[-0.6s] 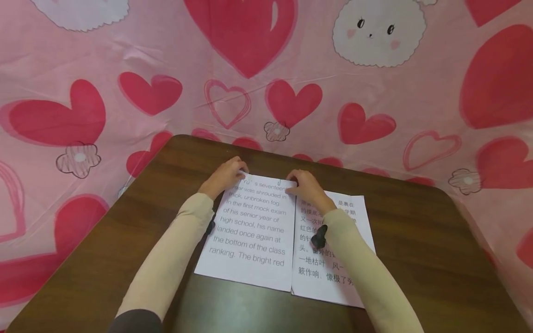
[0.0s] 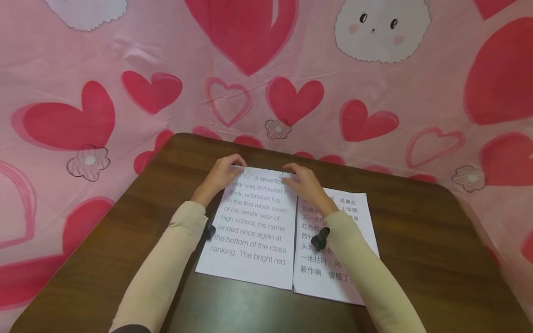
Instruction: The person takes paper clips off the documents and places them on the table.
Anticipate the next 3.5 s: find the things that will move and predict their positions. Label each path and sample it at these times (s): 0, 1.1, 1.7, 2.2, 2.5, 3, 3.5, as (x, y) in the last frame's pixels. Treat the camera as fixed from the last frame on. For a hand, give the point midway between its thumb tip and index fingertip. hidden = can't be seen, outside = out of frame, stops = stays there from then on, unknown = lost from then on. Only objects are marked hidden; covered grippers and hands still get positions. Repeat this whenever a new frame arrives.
green paper clip: (281, 176) hidden (292, 167) (339, 169) (363, 188) (377, 206) (381, 212)
right hand: (283, 174) (281, 172) (292, 162) (341, 166) (367, 185) (380, 202) (385, 208)

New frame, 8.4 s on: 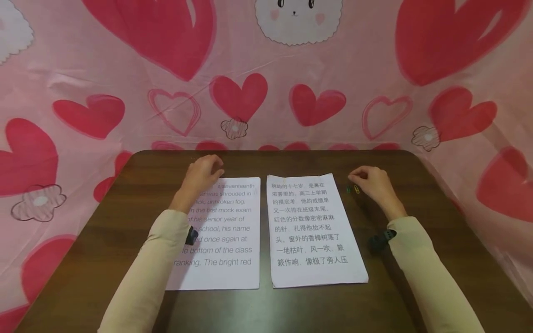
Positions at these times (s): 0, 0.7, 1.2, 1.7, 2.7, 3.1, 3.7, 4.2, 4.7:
pale pink paper clip: hidden hidden hidden hidden (322, 172) (322, 171) (322, 167) (332, 163) (361, 173)
left hand: (220, 168) (264, 172) (272, 178) (274, 174) (272, 171) (272, 172) (273, 173) stops
right hand: (353, 175) (340, 169) (327, 173) (323, 172) (322, 172) (322, 168) (322, 165) (334, 160) (364, 167)

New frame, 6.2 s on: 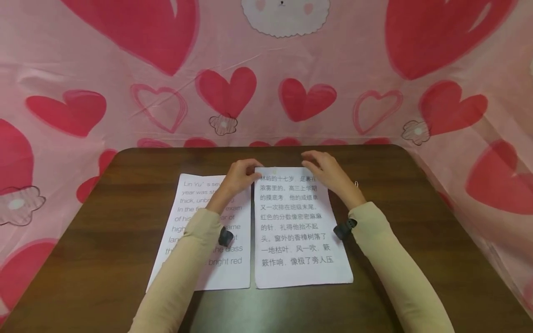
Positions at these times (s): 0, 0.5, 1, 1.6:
yellow paper clip: (275, 171) (274, 174) (276, 168) (315, 158)
right hand: (303, 159) (274, 174) (274, 169) (310, 154)

